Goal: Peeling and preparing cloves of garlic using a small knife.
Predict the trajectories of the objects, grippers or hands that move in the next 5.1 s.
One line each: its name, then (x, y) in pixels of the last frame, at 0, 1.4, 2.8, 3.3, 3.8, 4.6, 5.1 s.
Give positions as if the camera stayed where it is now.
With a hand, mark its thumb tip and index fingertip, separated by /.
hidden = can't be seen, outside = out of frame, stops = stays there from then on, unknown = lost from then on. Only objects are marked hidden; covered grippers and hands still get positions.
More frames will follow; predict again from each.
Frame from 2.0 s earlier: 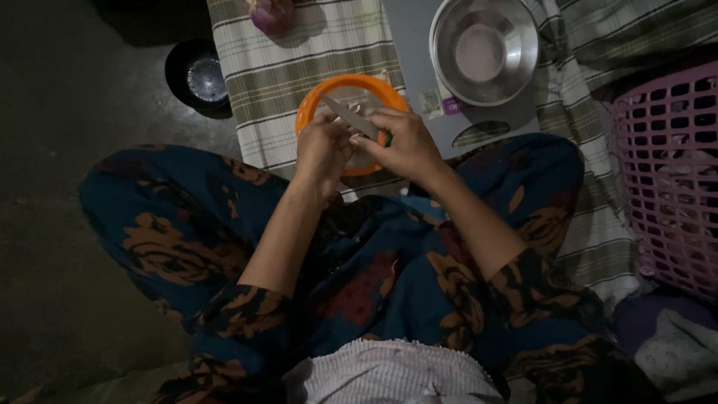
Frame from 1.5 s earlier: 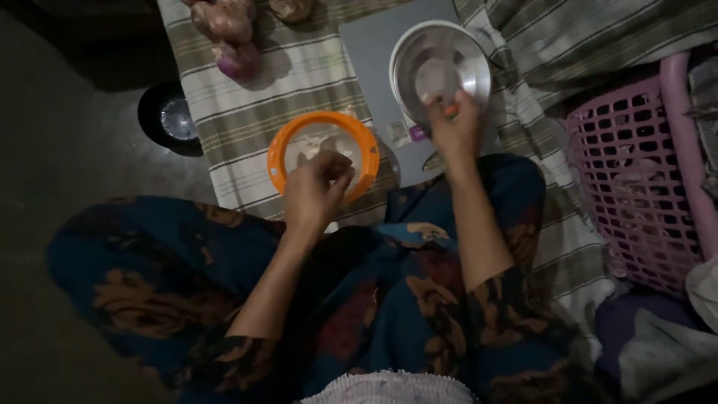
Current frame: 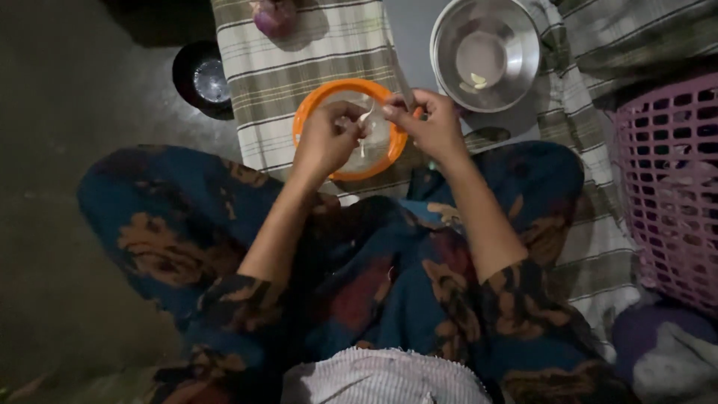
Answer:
small knife with orange and green handle: (413, 103) (395, 107) (404, 94) (390, 106) (388, 115) (380, 111) (374, 108)
garlic clove: (365, 116) (368, 104) (358, 94) (362, 108) (362, 107) (363, 113) (364, 117)
left hand: (361, 124)/(363, 115) (363, 99)/(369, 94) (349, 93)/(348, 89) (361, 104)/(364, 105) (365, 101)/(354, 110) (356, 90)/(352, 121) (358, 98)/(359, 116)
right hand: (387, 111)/(389, 103) (369, 118)/(375, 104) (381, 109)/(385, 104) (366, 117)/(376, 111) (370, 119)/(386, 124) (363, 123)/(370, 127) (365, 123)/(365, 127)

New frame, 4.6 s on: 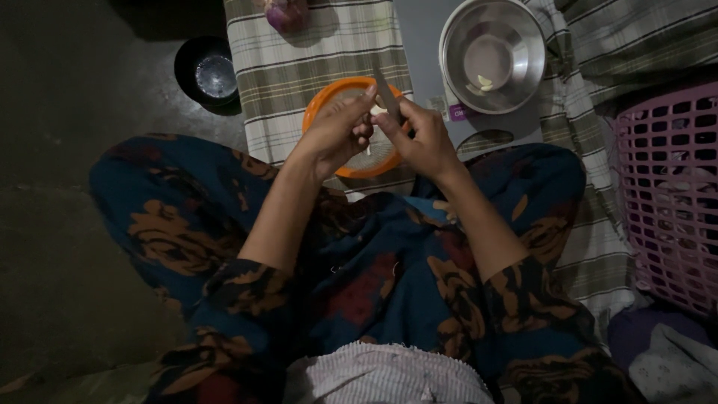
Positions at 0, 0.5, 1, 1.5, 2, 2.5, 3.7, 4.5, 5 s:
small knife with orange and green handle: (393, 108) (388, 105) (388, 110) (409, 102) (386, 129) (387, 120) (399, 95) (398, 98) (396, 100)
garlic clove: (377, 110) (378, 113) (378, 113) (390, 101) (363, 84) (350, 73) (384, 95) stops
left hand: (371, 86)/(366, 117) (374, 94)/(374, 112) (372, 101)/(372, 112) (384, 97)/(374, 108) (359, 85)/(374, 77) (346, 74)/(355, 64) (376, 99)/(383, 95) stops
right hand: (377, 119)/(382, 124) (379, 119)/(378, 123) (382, 114)/(391, 130) (399, 103)/(408, 120) (372, 132)/(398, 138) (387, 132)/(396, 128) (385, 100)/(407, 113) stops

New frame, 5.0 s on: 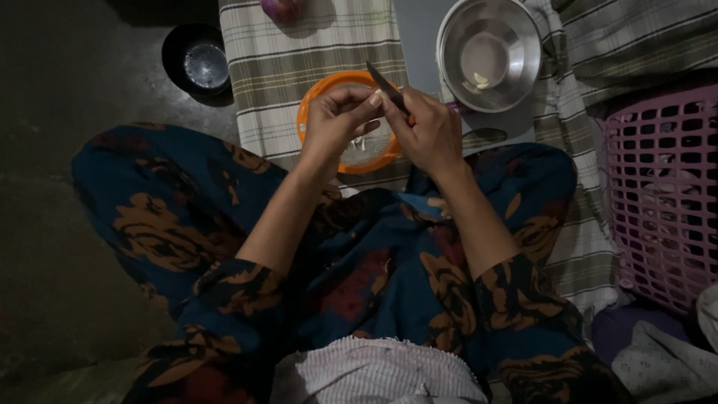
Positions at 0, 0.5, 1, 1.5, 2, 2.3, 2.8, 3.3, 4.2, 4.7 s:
garlic clove: (379, 97) (385, 97) (387, 96) (388, 94) (388, 92) (388, 93) (388, 92) (386, 94) (369, 86) (381, 97)
left hand: (377, 98)/(380, 98) (385, 95)/(390, 90) (382, 95)/(381, 102) (376, 87)/(383, 92) (379, 91)/(388, 91) (379, 94)/(387, 91) (376, 95)/(386, 92) (376, 93)/(383, 90) (357, 78)/(369, 82) (374, 85)/(381, 93)
right hand: (383, 102)/(402, 115) (393, 99)/(389, 107) (390, 96)/(401, 110) (407, 95)/(397, 117) (397, 99)/(394, 122) (398, 102)/(383, 117) (399, 92)/(391, 115) (406, 90)/(394, 114) (389, 114)/(388, 103) (377, 108)/(378, 105)

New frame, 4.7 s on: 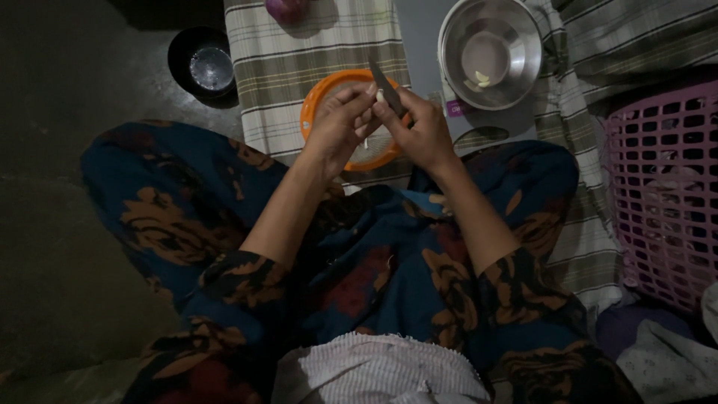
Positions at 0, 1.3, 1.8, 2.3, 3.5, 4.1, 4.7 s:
small knife with orange and green handle: (394, 101) (397, 101) (396, 96) (395, 100) (390, 98) (396, 103) (486, 65)
garlic clove: (379, 97) (363, 88) (378, 100) (377, 105) (345, 87) (366, 94) (465, 63)
left hand: (372, 85)/(380, 93) (355, 79)/(359, 72) (373, 86)/(384, 91) (375, 89)/(384, 97) (338, 83)/(345, 80) (358, 97)/(357, 87) (369, 104)/(370, 98)
right hand: (375, 108)/(377, 105) (380, 107)/(402, 122) (384, 101)/(383, 106) (383, 104)/(389, 120) (377, 115)/(400, 118) (375, 126)/(392, 106) (460, 70)/(465, 69)

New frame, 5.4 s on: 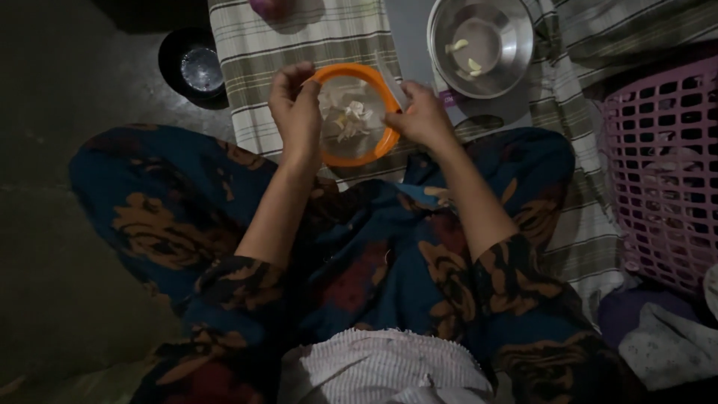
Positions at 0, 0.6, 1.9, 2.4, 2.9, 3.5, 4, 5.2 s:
small knife with orange and green handle: (397, 94) (406, 91) (415, 90) (390, 98) (400, 94) (398, 101) (406, 106) (395, 102)
garlic clove: hidden hidden (371, 110) (368, 109) (370, 106) (364, 111) (364, 115) (333, 97)
left hand: (311, 81)/(310, 67) (334, 90)/(334, 76) (372, 117)/(376, 111) (372, 124)/(372, 120) (373, 113)/(367, 109) (357, 112)/(359, 113) (361, 118)/(358, 112) (327, 99)/(332, 95)
right hand: (385, 115)/(400, 90) (394, 120)/(400, 100) (397, 102)/(407, 86) (370, 115)/(373, 107) (374, 105)/(379, 103) (372, 111)/(373, 109) (384, 97)/(385, 98) (369, 121)/(371, 103)

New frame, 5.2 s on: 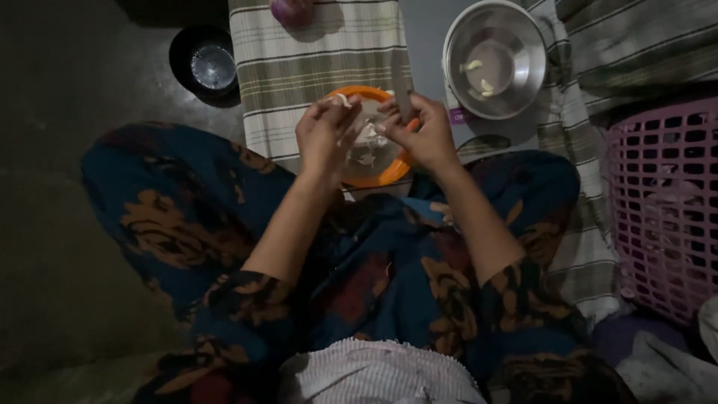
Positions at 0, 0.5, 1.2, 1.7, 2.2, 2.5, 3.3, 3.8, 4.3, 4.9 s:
small knife with orange and green handle: (405, 110) (382, 103) (381, 103) (382, 108) (381, 105) (378, 106) (380, 109) (373, 110) (372, 107) (396, 117)
garlic clove: (342, 100) (369, 106) (370, 108) (367, 106) (372, 113) (370, 109) (369, 109) (366, 110) (366, 103) (375, 104)
left hand: (336, 101)/(341, 98) (368, 103)/(374, 103) (372, 107)/(375, 104) (369, 105)/(373, 103) (372, 112)/(375, 107) (371, 108)/(370, 104) (369, 106)/(375, 106) (365, 105)/(370, 93) (367, 98)/(371, 101) (369, 103)/(377, 106)
right hand: (378, 127)/(381, 109) (374, 118)/(390, 108) (378, 120)/(391, 103) (375, 120)/(392, 112) (378, 122)/(391, 111) (376, 121)/(389, 111) (375, 116)/(390, 126) (371, 115)/(379, 124) (369, 114)/(387, 122) (396, 91)/(392, 128)

